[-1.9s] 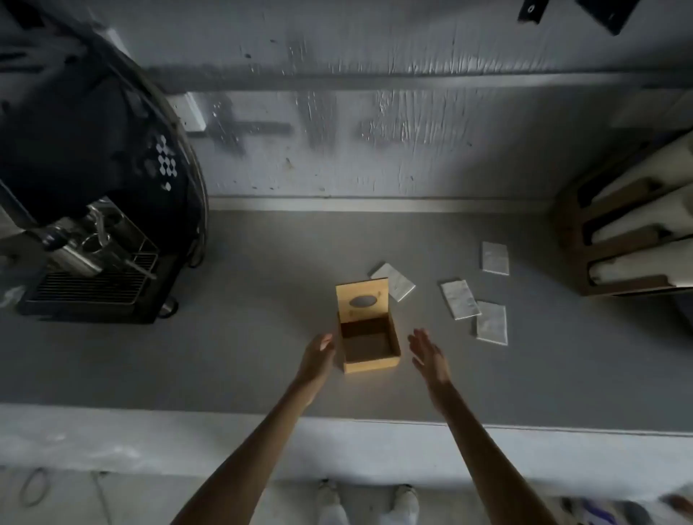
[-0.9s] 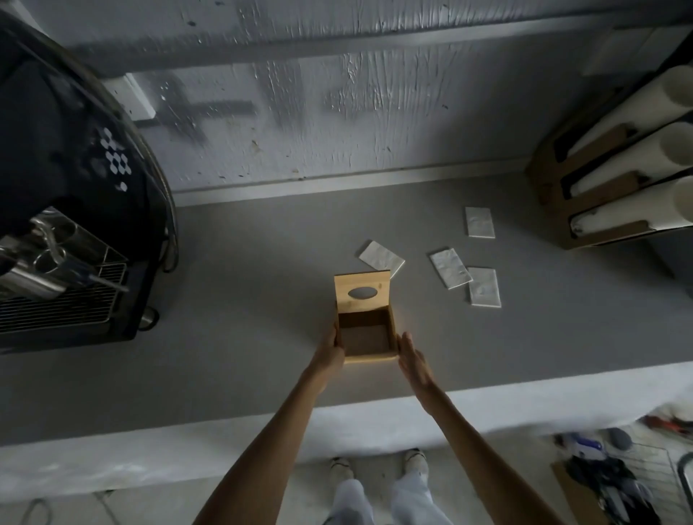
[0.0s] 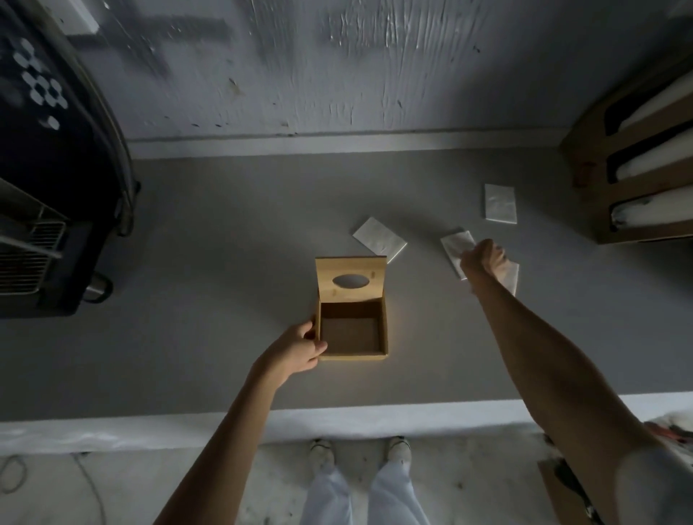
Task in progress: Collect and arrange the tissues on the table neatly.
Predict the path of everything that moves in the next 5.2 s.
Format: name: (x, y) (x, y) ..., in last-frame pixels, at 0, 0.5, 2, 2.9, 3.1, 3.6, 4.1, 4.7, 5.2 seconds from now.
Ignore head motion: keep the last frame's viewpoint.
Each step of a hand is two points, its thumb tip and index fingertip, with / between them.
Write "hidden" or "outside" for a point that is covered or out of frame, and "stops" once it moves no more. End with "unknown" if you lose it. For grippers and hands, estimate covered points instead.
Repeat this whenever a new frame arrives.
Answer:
folded white tissue: (459, 251) (465, 230) (491, 278) (501, 199) (497, 203) (421, 213) (373, 237) (370, 243) (415, 262)
folded white tissue: (508, 278) (508, 278) (496, 289) hidden hidden hidden hidden hidden hidden
left hand: (325, 346)/(312, 321) (326, 348)/(316, 322) (327, 350)/(315, 325) (320, 359)/(303, 334) (320, 359)/(304, 335) (324, 353)/(312, 332) (328, 352)/(310, 331) (328, 349)/(314, 328) (328, 344)/(310, 312)
right hand: (472, 253)/(485, 249) (467, 235)/(478, 232) (496, 282)/(503, 278) (515, 201)/(521, 191) (508, 200)/(535, 189) (428, 214)/(434, 201) (382, 234)/(384, 223) (385, 243)/(391, 231) (431, 259)/(427, 241)

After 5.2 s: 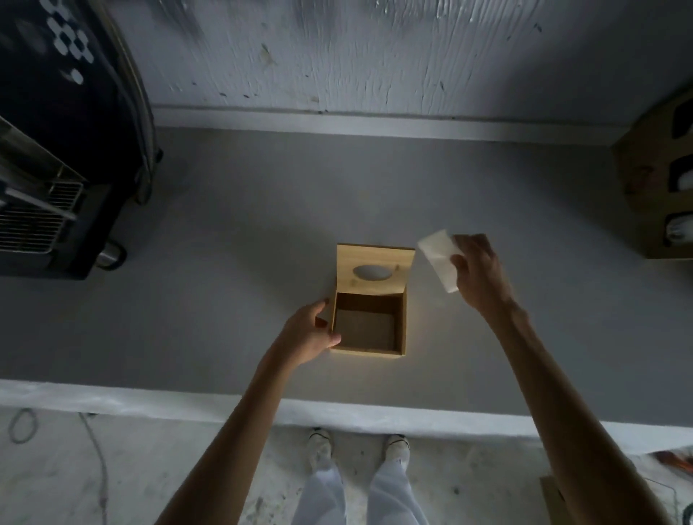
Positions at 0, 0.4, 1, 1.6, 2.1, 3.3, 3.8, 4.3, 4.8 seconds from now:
folded white tissue: (441, 259) (503, 335) (507, 346) (495, 350) (504, 345) (375, 328) (372, 323) (365, 328) (364, 329)
left hand: (340, 337)/(324, 301) (503, 340)/(498, 292) (501, 350)/(498, 311) (472, 359)/(485, 316) (490, 341)/(484, 324) (346, 322)/(344, 303) (343, 317)/(341, 289) (338, 324)/(340, 304) (342, 323)/(341, 315)
right hand: (458, 257)/(456, 237) (510, 336)/(509, 322) (518, 362)/(542, 322) (521, 378)/(527, 327) (528, 356)/(541, 335) (403, 326)/(406, 309) (398, 326)/(396, 309) (387, 328)/(390, 312) (386, 326)/(387, 322)

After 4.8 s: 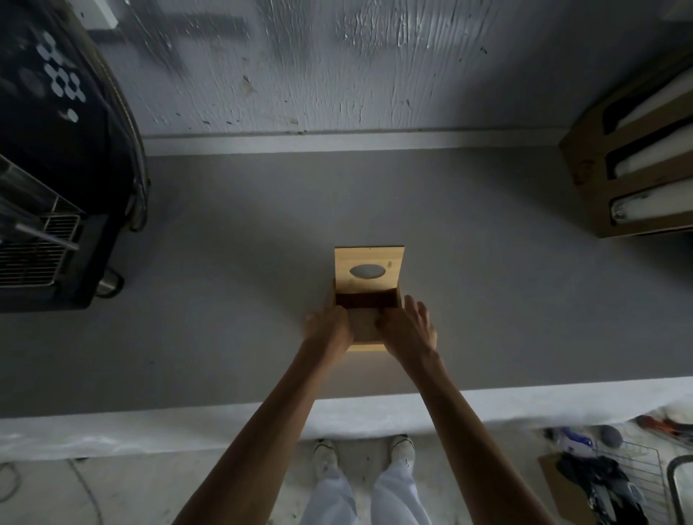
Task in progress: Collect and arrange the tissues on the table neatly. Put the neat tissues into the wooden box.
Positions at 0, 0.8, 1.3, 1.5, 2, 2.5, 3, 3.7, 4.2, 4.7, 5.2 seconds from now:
thick stack of white tissues: hidden hidden hidden hidden outside hidden outside (542, 306) (505, 341) stops
right hand: (385, 319)/(385, 316) outside unknown

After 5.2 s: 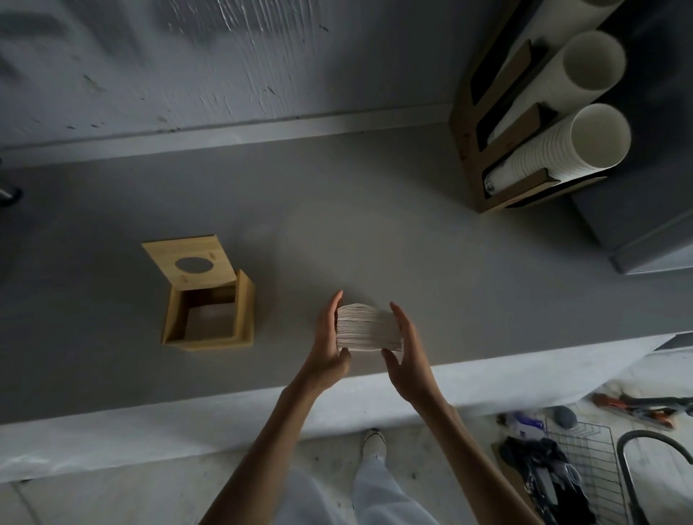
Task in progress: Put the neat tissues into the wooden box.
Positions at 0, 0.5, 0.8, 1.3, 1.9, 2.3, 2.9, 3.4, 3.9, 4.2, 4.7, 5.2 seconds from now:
thick stack of white tissues: (367, 328) (368, 325) (371, 325) (373, 330) (369, 335) (370, 340) (371, 337) (370, 334) (369, 332) (352, 327) (202, 296) (197, 306)
left hand: (345, 355)/(341, 297) (355, 346)/(352, 308) (350, 347)/(358, 306) (350, 348)/(363, 316) (358, 351)/(353, 323) (354, 350)/(352, 326) (355, 345)/(351, 322) (348, 350)/(349, 316) (347, 343)/(351, 318) (325, 344)/(323, 316) (159, 312)/(180, 307) (155, 311)/(168, 313)
right hand: (387, 351)/(395, 305) (388, 365)/(374, 303) (395, 366)/(375, 305) (387, 348)/(400, 290) (383, 356)/(385, 311) (382, 358)/(389, 323) (384, 358)/(391, 322) (378, 348)/(399, 311) (381, 350)/(393, 321) (368, 345)/(371, 314) (206, 299)/(224, 288) (203, 308)/(223, 302)

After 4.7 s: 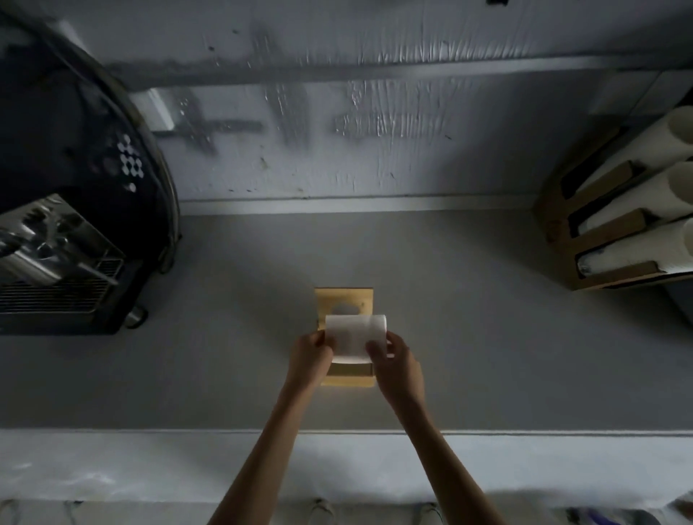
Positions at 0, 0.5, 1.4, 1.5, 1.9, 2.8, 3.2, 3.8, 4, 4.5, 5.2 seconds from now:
thick stack of white tissues: (355, 338) (330, 342) (337, 344) (338, 346) (339, 348) (338, 350) (335, 351) (330, 349) (322, 349) (332, 356) (332, 355)
left hand: (327, 347)/(340, 345) (318, 346)/(319, 349) (319, 346)/(318, 340) (324, 345)/(324, 335) (325, 353)/(327, 332) (323, 361)/(329, 329) (329, 359)/(332, 335) (324, 360)/(324, 331) (327, 371)/(327, 336) (331, 378)/(321, 325) (330, 376)/(319, 326)
right hand: (373, 341)/(378, 333) (359, 348)/(367, 345) (372, 352)/(379, 336) (369, 352)/(374, 334) (365, 359)/(364, 334) (357, 360)/(353, 334) (348, 365)/(347, 343) (349, 361)/(355, 342) (338, 344)/(331, 330) (333, 353)/(336, 349) (322, 365)/(330, 354)

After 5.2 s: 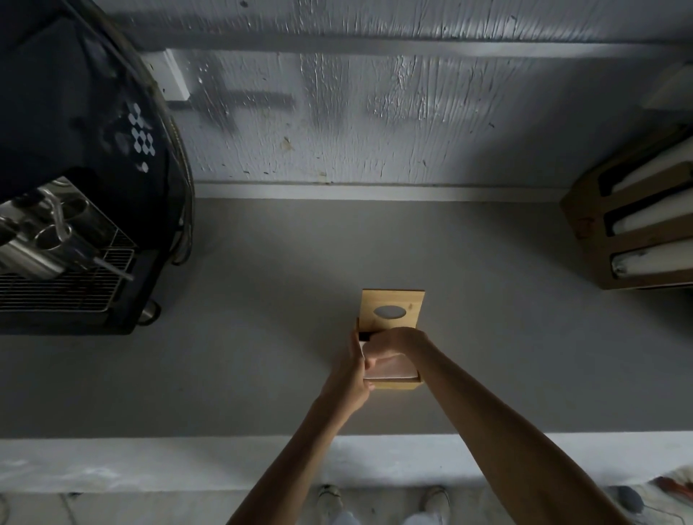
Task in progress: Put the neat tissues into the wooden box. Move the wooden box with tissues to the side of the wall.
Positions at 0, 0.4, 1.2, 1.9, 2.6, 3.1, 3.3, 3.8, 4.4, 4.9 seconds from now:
left hand: (373, 381)/(360, 327) (373, 383)/(359, 330) (373, 359)/(376, 329) (374, 364)/(371, 340) (374, 362)/(362, 335) (374, 298)/(366, 324) (373, 305)/(366, 323) (366, 356)/(363, 333) (361, 350)/(359, 330) (375, 356)/(368, 327)
right hand: (367, 371)/(372, 357) (365, 361)/(367, 352) (400, 351)/(391, 336) (411, 364)/(407, 347) (412, 360)/(406, 345) (417, 299)/(409, 326) (413, 303)/(408, 326) (416, 349)/(414, 330) (382, 367)/(376, 332) (414, 360)/(422, 331)

